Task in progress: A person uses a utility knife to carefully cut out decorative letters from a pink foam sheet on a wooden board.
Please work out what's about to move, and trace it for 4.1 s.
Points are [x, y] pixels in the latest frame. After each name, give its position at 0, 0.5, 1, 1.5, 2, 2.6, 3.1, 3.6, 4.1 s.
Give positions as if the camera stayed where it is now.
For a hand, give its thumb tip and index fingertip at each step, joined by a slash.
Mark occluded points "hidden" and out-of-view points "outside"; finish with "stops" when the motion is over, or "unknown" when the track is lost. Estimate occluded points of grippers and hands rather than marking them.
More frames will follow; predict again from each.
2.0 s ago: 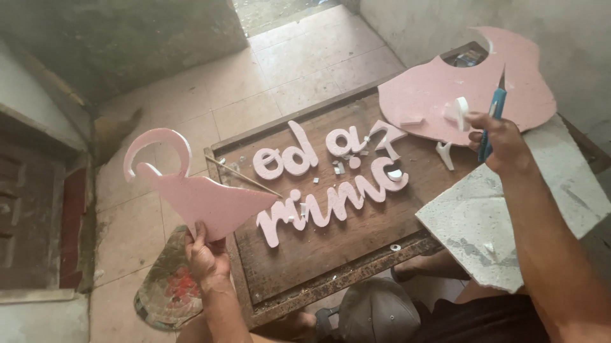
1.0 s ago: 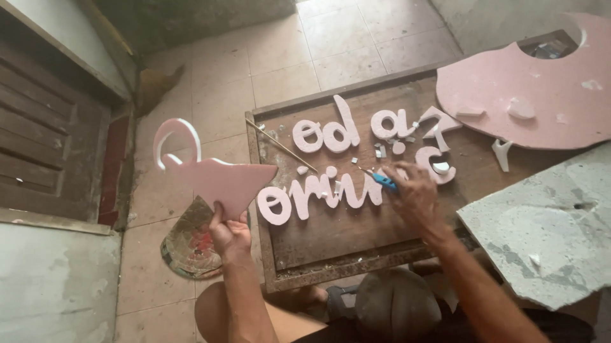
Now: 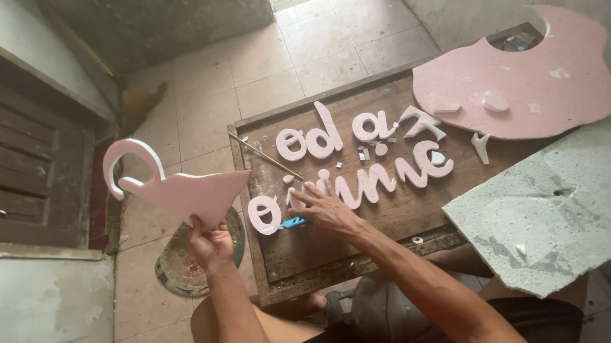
blue utility knife: [293, 223] [275, 245] [348, 181] [373, 124] [328, 195] [378, 125] [366, 113] [366, 134] [360, 145]
pink foam piece with curved hook: [184, 192] [183, 190] [217, 174] [220, 176] [220, 174] [228, 172] stops
pink foam letter o: [264, 213] [266, 215] [283, 216] stops
pink foam cursive word: [368, 184] [374, 182] [382, 183] [375, 181] stops
pink foam letter a: [372, 127] [372, 127] [372, 127] [372, 127] [372, 127] [372, 127] [355, 116] [355, 122] [351, 122]
left hand: [191, 216]/[189, 214] [192, 217]/[190, 213] [217, 196]/[216, 196] [223, 196]/[221, 197] stops
right hand: [310, 218]/[290, 211] [297, 237]/[271, 225] [351, 188]/[346, 181] [378, 126]/[375, 130] [334, 202]/[332, 196] [375, 138]/[381, 128] [376, 122]/[380, 119] [366, 140]/[370, 137] [370, 157]/[364, 157]

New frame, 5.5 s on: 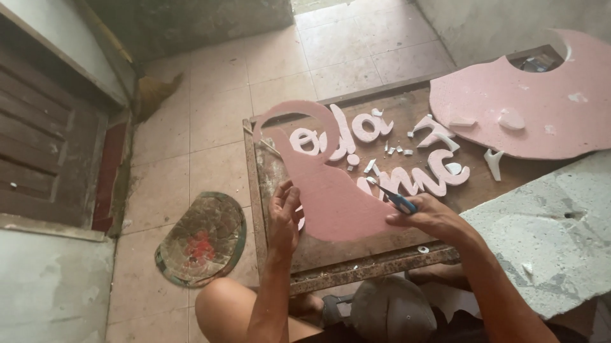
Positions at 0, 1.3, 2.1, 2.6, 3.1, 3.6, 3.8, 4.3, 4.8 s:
blue utility knife: [403, 203] [412, 220] [413, 208] [404, 211] [419, 204] [327, 206] [311, 197] [307, 197] [304, 194]
pink foam piece with curved hook: [320, 186] [317, 199] [298, 186] [301, 186] [297, 193] [294, 191] [290, 187] stops
left hand: [298, 189]/[299, 182] [312, 191]/[308, 190] [301, 190]/[292, 183] [307, 191]/[297, 182] [283, 184]/[284, 180] [284, 192]/[282, 174] stops
right hand: [389, 220]/[400, 227] [392, 232]/[391, 231] [394, 220]/[401, 208] [388, 219]/[389, 216] [400, 217]/[406, 206] [330, 225]/[335, 192] [320, 219]/[314, 191] [316, 217]/[309, 192] [313, 214]/[307, 189]

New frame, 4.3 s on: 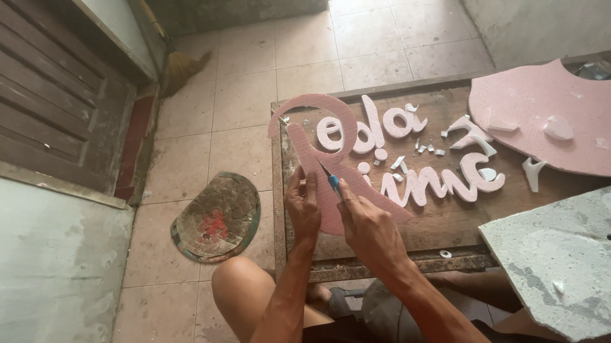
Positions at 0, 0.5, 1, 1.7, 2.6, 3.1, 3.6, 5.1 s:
blue utility knife: [335, 184] [332, 180] [324, 176] [326, 183] [336, 187] [338, 185] [337, 182] [345, 195]
pink foam piece with curved hook: [319, 171] [321, 170] [318, 171] [319, 166] [323, 157] [328, 155] [322, 148] [322, 144]
left hand: [315, 173]/[309, 161] [315, 174]/[310, 161] [310, 172]/[307, 161] [311, 168]/[305, 162] [321, 175]/[313, 167] [327, 175]/[320, 168] [333, 181]/[323, 174] [332, 177]/[324, 170]
right hand: [342, 205]/[338, 179] [341, 202]/[337, 176] [331, 194]/[326, 171] [336, 203]/[329, 178] [348, 209]/[338, 183] [349, 207]/[341, 185] [347, 203]/[340, 181] [353, 215]/[348, 194]

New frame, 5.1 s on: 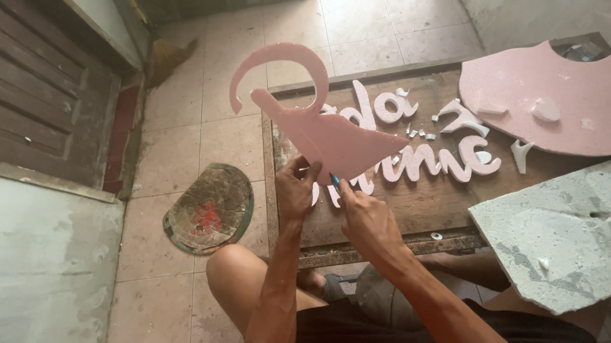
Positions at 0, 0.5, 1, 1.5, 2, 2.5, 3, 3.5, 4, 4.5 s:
blue utility knife: [336, 182] [337, 188] [413, 198] [437, 107] [399, 128] [340, 155] [332, 150] [329, 158] [330, 172] [337, 163]
pink foam piece with curved hook: [313, 131] [312, 131] [293, 134] [368, 167] [368, 196] [351, 189] [339, 190] [333, 187] [332, 187] [334, 176]
left hand: [323, 165]/[315, 157] [321, 163]/[314, 153] [320, 163]/[309, 151] [393, 249]/[398, 251] [330, 159]/[326, 151] [319, 157]/[315, 152] [320, 156]/[314, 153] [319, 153]/[313, 150] [316, 153]/[310, 149] [325, 158]/[321, 153]
right hand: [345, 201]/[339, 181] [345, 208]/[346, 181] [398, 206]/[399, 202] [410, 132]/[419, 134] [396, 144]/[401, 135] [347, 173]/[343, 149] [338, 167]/[335, 147] [335, 177]/[333, 156] [336, 189]/[334, 170] [343, 180]/[343, 166]

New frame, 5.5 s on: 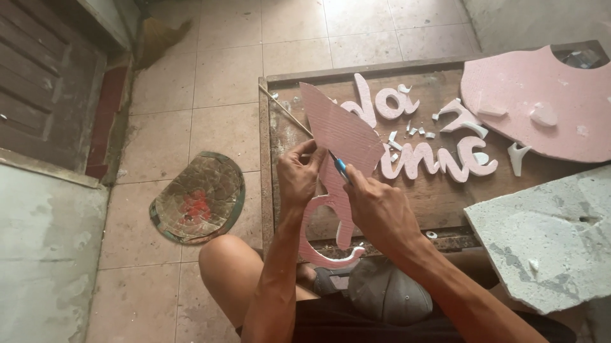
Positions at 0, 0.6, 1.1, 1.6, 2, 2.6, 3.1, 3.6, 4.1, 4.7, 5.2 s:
blue utility knife: [341, 167] [342, 156] [344, 162] [351, 163] [349, 156] [354, 171] [355, 176] [355, 172] [355, 176] [353, 174] [415, 161]
pink foam piece with curved hook: [333, 166] [336, 156] [342, 156] [344, 154] [343, 152] [345, 151] [346, 151] [345, 149] [345, 150] [345, 152] [324, 137]
left hand: [329, 149]/[322, 143] [333, 152]/[326, 146] [334, 154]/[330, 150] [346, 167]/[340, 161] [342, 161]/[336, 158] [341, 159]/[335, 154] [342, 161]/[336, 156] [346, 168]/[336, 158] [347, 169]/[336, 158] [347, 170]/[336, 158] [334, 154]/[324, 148]
right hand: [349, 186]/[345, 169] [353, 175]/[344, 156] [353, 180]/[346, 158] [360, 181]/[353, 161] [362, 172]/[350, 153] [365, 191]/[357, 170] [366, 195]/[359, 177] [365, 192]/[360, 174] [366, 198]/[359, 180] [366, 188]/[358, 180] [407, 183]/[412, 173]

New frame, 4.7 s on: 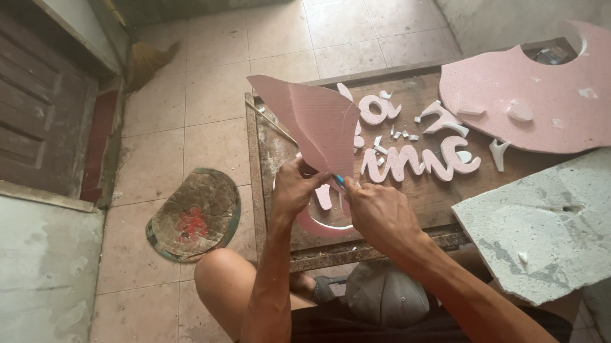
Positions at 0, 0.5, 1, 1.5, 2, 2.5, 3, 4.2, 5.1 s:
blue utility knife: [340, 180] [398, 164] [404, 121] [461, 95] [462, 129] [475, 131] [491, 131] [343, 177] [353, 181]
pink foam piece with curved hook: [330, 159] [309, 145] [356, 170] [371, 143] [380, 155] [360, 160] [351, 164] [331, 156] [339, 158]
pink foam wedge offcut: hidden hidden hidden hidden hidden [415, 128] [437, 125] [427, 158] [427, 158]
left hand: [333, 176]/[323, 166] [319, 161]/[311, 156] [359, 195]/[350, 176] [340, 168]/[324, 155] [360, 179]/[355, 172] [352, 177]/[349, 176] [348, 183]/[345, 166] [331, 176]/[327, 167] [330, 172]/[328, 162]
right hand: [353, 193]/[345, 186] [391, 186]/[396, 176] [365, 145]/[387, 144] [421, 107]/[437, 114] [432, 133]/[443, 136] [435, 145]/[453, 144] [460, 141]/[469, 143] [350, 201]/[355, 171] [357, 194]/[362, 201]

